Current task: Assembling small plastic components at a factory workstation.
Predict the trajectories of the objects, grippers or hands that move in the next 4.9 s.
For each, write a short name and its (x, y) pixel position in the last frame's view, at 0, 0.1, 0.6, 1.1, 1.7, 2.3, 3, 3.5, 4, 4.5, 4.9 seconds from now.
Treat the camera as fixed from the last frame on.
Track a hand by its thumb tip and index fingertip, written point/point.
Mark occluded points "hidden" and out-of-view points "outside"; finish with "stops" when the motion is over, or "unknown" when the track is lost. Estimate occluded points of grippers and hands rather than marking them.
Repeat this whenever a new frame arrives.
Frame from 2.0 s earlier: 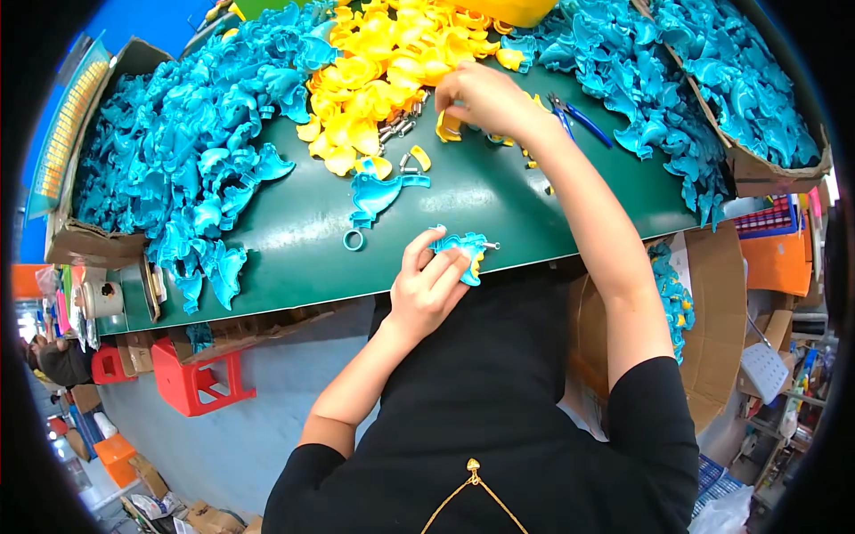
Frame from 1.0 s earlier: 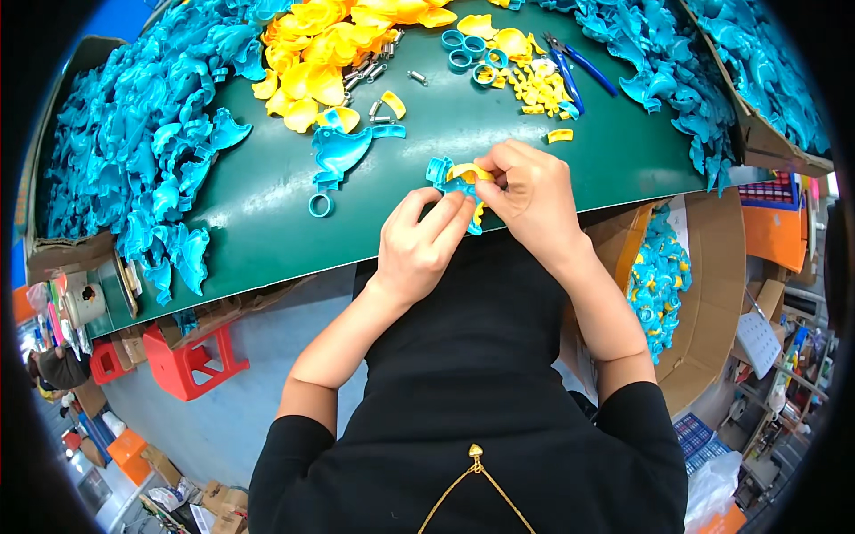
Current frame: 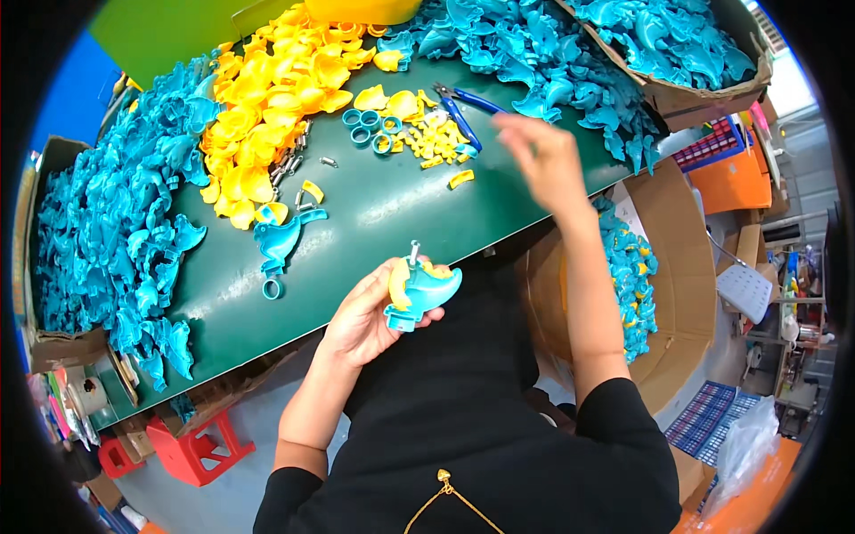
teal toy shell half with metal pin: (425, 294) (430, 282) (417, 257) (397, 257) (391, 268) (385, 266) (358, 264) (375, 268) (377, 263) (371, 263) (464, 185)
yellow curved belly piece: (398, 283) (407, 283) (411, 275) (414, 283) (393, 267) (386, 258) (354, 274) (370, 268) (378, 258) (397, 255) hidden
teal toy shell half: (534, 107) (542, 105) (524, 159) (418, 246) (389, 250) (388, 246) (357, 251) (373, 252) (378, 245) (364, 271) (457, 192)
left hand: (378, 262)/(420, 261) (382, 267)/(419, 254) (394, 279)/(409, 217) (421, 296)/(387, 213) (395, 287)/(371, 220) (373, 264)/(372, 225) (380, 262)/(345, 207) (389, 267)/(373, 216) (363, 275)/(363, 223) (378, 283)/(357, 250) (405, 195)/(392, 161)
right hand: (501, 139)/(496, 127) (539, 119)/(536, 105) (515, 174)/(536, 140) (422, 276)/(418, 221) (399, 300)/(391, 235) (400, 285)/(403, 233) (397, 285)/(389, 257) (402, 267)/(389, 233) (393, 283)/(387, 220) (401, 294)/(388, 225) (449, 211)/(467, 163)

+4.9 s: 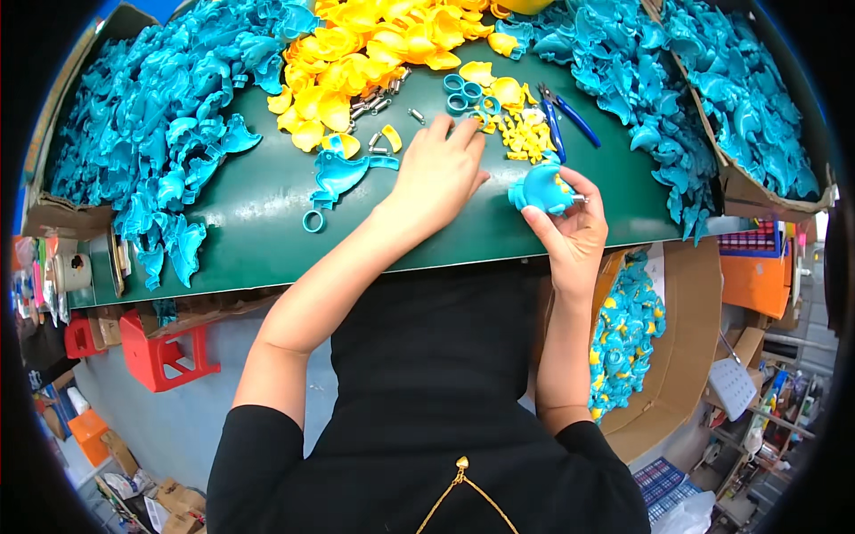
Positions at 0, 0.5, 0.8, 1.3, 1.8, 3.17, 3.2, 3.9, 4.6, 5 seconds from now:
teal toy shell half with metal pin: (545, 190) (515, 203) (495, 221) (472, 208) (484, 212) hidden hidden hidden hidden hidden
teal toy shell half: (541, 195) (515, 212) (495, 232) (471, 220) (484, 222) hidden hidden hidden hidden hidden
teal toy shell half with metal pin: hidden hidden hidden hidden hidden (434, 264) (434, 264) (434, 267) (414, 237) (424, 225)
small metal pin: hidden hidden hidden hidden hidden (457, 273) (454, 275) (457, 273) (446, 246) (456, 234)
yellow curved belly piece: (342, 144) (342, 144) (342, 144) (342, 144) (342, 144) (342, 144) (342, 144) (342, 144) (350, 144) (460, 147)
teal plastic ring: (477, 120) (463, 208) (457, 227) hidden hidden hidden hidden hidden hidden hidden
left hand: (479, 178)/(478, 140) (460, 215)/(459, 190) (453, 235)/(453, 206) (461, 225)/(462, 195) (474, 230)/(470, 196) (424, 284)/(413, 270) (424, 289)/(411, 274) (429, 297)/(412, 282) (398, 266)/(413, 247) (413, 254)/(426, 236)
right hand: (523, 210)/(555, 170) (497, 241)/(528, 180) (483, 258)/(509, 194) (479, 219)/(475, 194) (498, 206)/(486, 203) (464, 273)/(465, 264) (460, 282)/(463, 272) (457, 275)/(460, 271) (363, 138)/(370, 130) (484, 150)/(480, 140)

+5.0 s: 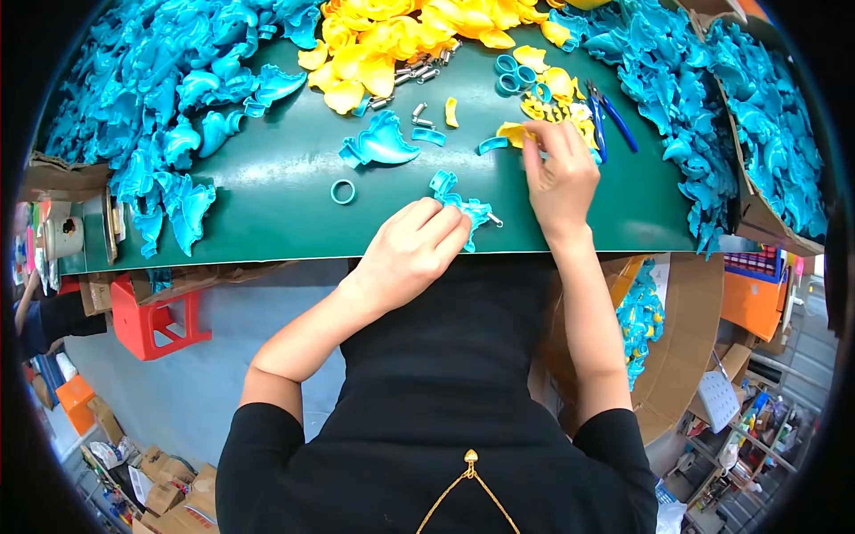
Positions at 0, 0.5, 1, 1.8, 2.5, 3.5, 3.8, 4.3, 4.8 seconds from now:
teal toy shell half with metal pin: (462, 207) (453, 205) (455, 204) (466, 218) (469, 224) (493, 208) (493, 215) (506, 249) (503, 231)
small metal pin: (494, 220) hidden hidden (494, 213) (494, 209) (504, 184) (505, 192) (481, 211) (461, 220)
yellow curved belly piece: (516, 132) (467, 193) (471, 194) (473, 197) (470, 202) (491, 196) (488, 208) (490, 256) (498, 257)
small yellow ridged strip: hidden hidden hidden hidden (550, 146) (505, 204) (507, 211) (510, 219) (495, 205)
left hand: (446, 237)/(464, 219) (447, 239)/(464, 220) (449, 238)/(465, 222) (452, 234)/(464, 222) (452, 247)/(463, 234) (471, 239)/(491, 220) (474, 244)/(496, 234) (464, 208)/(523, 211) (473, 244)/(506, 186)
right hand: (531, 137)/(530, 127) (479, 194)/(481, 187) (480, 196)/(489, 193) (497, 214)/(485, 187) (548, 154)/(560, 149) (510, 225)/(515, 210) (510, 228)/(514, 211) (607, 110)/(608, 99) (574, 177)/(563, 178)

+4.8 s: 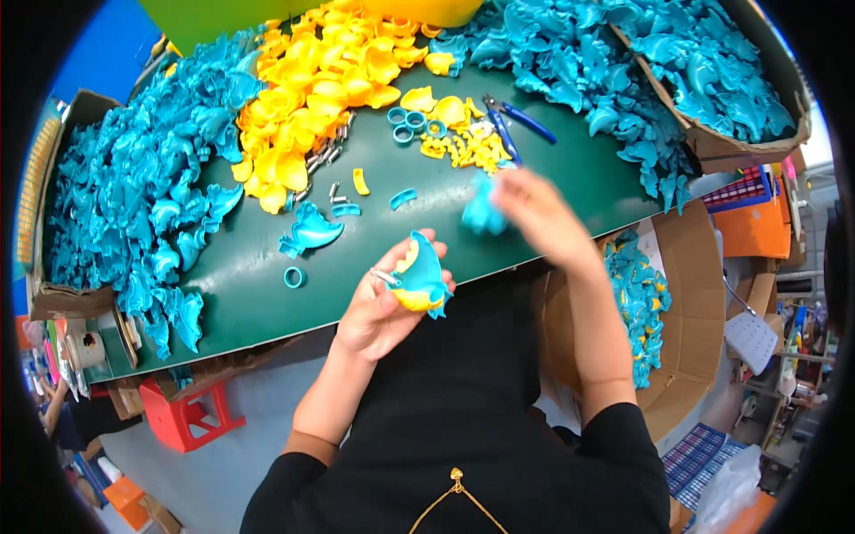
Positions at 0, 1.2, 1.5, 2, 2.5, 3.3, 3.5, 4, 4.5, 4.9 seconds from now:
teal toy shell half with metal pin: (423, 274) (414, 275) (414, 272) (421, 281) (448, 252) (468, 242) (471, 253) (434, 261) (615, 273) hidden
small metal pin: (382, 276) (409, 292) (413, 285) (380, 271) (472, 246) (515, 246) (515, 244) (456, 256) hidden hidden
yellow curved belly piece: (414, 300) (423, 305) (422, 295) (420, 276) hidden hidden hidden hidden hidden hidden
small yellow ridged strip: (409, 254) (419, 263) (415, 261) (430, 255) (443, 249) (485, 248) (496, 247) (432, 258) hidden hidden
teal toy shell half: (484, 207) (441, 273) (434, 271) (429, 258) (450, 264) (470, 255) (473, 265) (438, 270) (614, 280) hidden
teal plastic ring: hidden hidden (403, 136) (403, 136) (403, 136) (417, 245) (427, 270) hidden hidden hidden
left hand: (387, 296)/(424, 230) (438, 316)/(410, 227) (426, 306)/(406, 223) (393, 288)/(392, 242) (418, 255)/(418, 234) (423, 259)/(430, 222) (440, 280)/(446, 244) (427, 279)/(420, 250) (408, 151)/(411, 137) (394, 148)/(392, 142)
right hand: (490, 197)/(484, 200) (431, 303)/(438, 247) (430, 303)/(429, 251) (437, 298)/(443, 260) (437, 286)/(439, 231) (451, 294)/(477, 224) (466, 302)/(471, 237) (434, 290)/(429, 242) (602, 295)/(613, 260) (551, 191)/(553, 178)

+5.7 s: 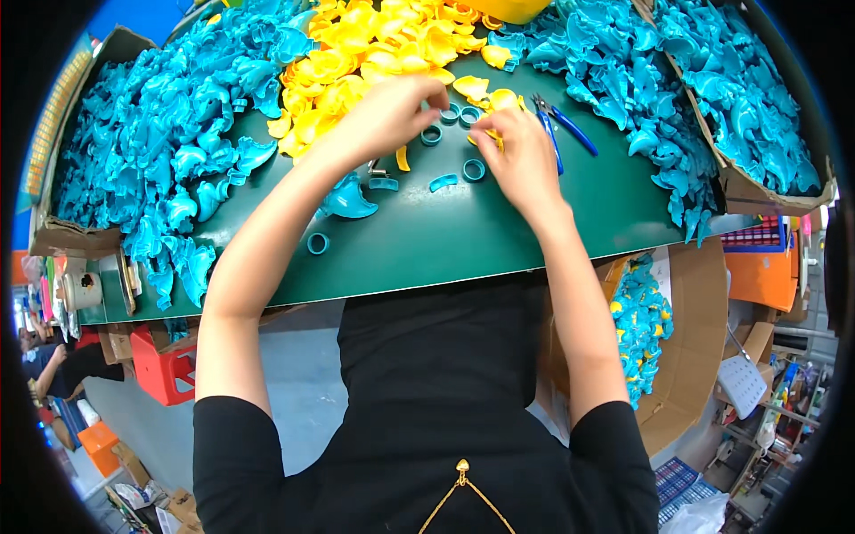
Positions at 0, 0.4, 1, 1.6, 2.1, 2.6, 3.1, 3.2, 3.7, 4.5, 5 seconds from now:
teal toy shell half with metal pin: (255, 154) (255, 154) (255, 154) (429, 257) (420, 263) (434, 277) (434, 282) (435, 281) (428, 282) (453, 258) (450, 254)
small metal pin: hidden hidden hidden (372, 160) (378, 152) (456, 278) (455, 281) (455, 281) (453, 282) (446, 229) (447, 228)
small yellow ridged strip: hidden hidden hidden hidden hidden hidden hidden hidden hidden (485, 215) (462, 248)
teal plastic ring: (470, 116) (458, 156) stops
teal plastic ring: (450, 112) (448, 126) (445, 146) stops
teal plastic ring: (432, 135) (437, 150) (434, 164) stops
left hand: (438, 125)/(445, 111) (424, 157)/(431, 139) (373, 155)/(370, 141) (401, 279)/(414, 269) (410, 289)/(419, 270) (425, 294)/(435, 281) (422, 290)/(427, 286) (423, 290)/(429, 286) (418, 298)/(428, 286) (438, 283)/(447, 266) (443, 279)/(448, 268)
right hand: (475, 136)/(479, 128) (466, 138)/(458, 129) (504, 143)/(505, 136) (497, 160)/(498, 156) (388, 160)/(391, 154) (468, 277)/(463, 270) (465, 276)/(462, 288) (464, 277)/(462, 288) (487, 246)/(486, 259) (527, 203)/(526, 195) (472, 254)/(472, 245)

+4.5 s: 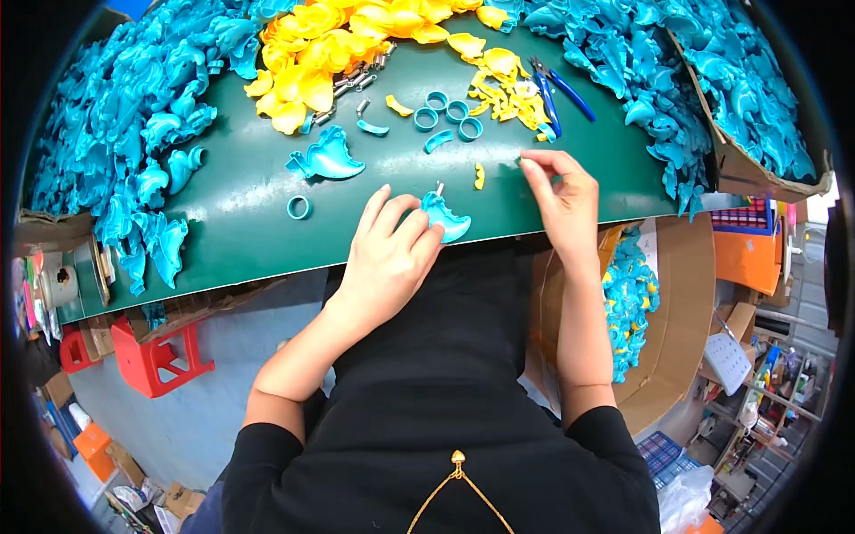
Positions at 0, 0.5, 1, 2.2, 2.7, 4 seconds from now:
teal toy shell half with metal pin: (446, 220) (444, 216) (442, 211) (422, 205) (419, 205) (455, 254)
small metal pin: (440, 188) (441, 187) (441, 185) hidden hidden (438, 211)
small yellow ridged strip: (480, 176) (455, 210) (451, 202) (440, 238) (438, 242) (461, 229)
yellow curved belly piece: (466, 44) (466, 44) (466, 44) (437, 198) (432, 198) (427, 254)
left hand: (429, 247)/(440, 229) (436, 244)/(442, 231) (433, 241)/(440, 229) (423, 242)/(431, 224) (422, 244)/(430, 223) (410, 225)/(460, 216)
right hand: (525, 165)/(522, 156) (467, 217)/(467, 207) (460, 213)/(462, 206) (444, 206)/(443, 187) (440, 205)/(445, 194) (589, 74)/(594, 55)

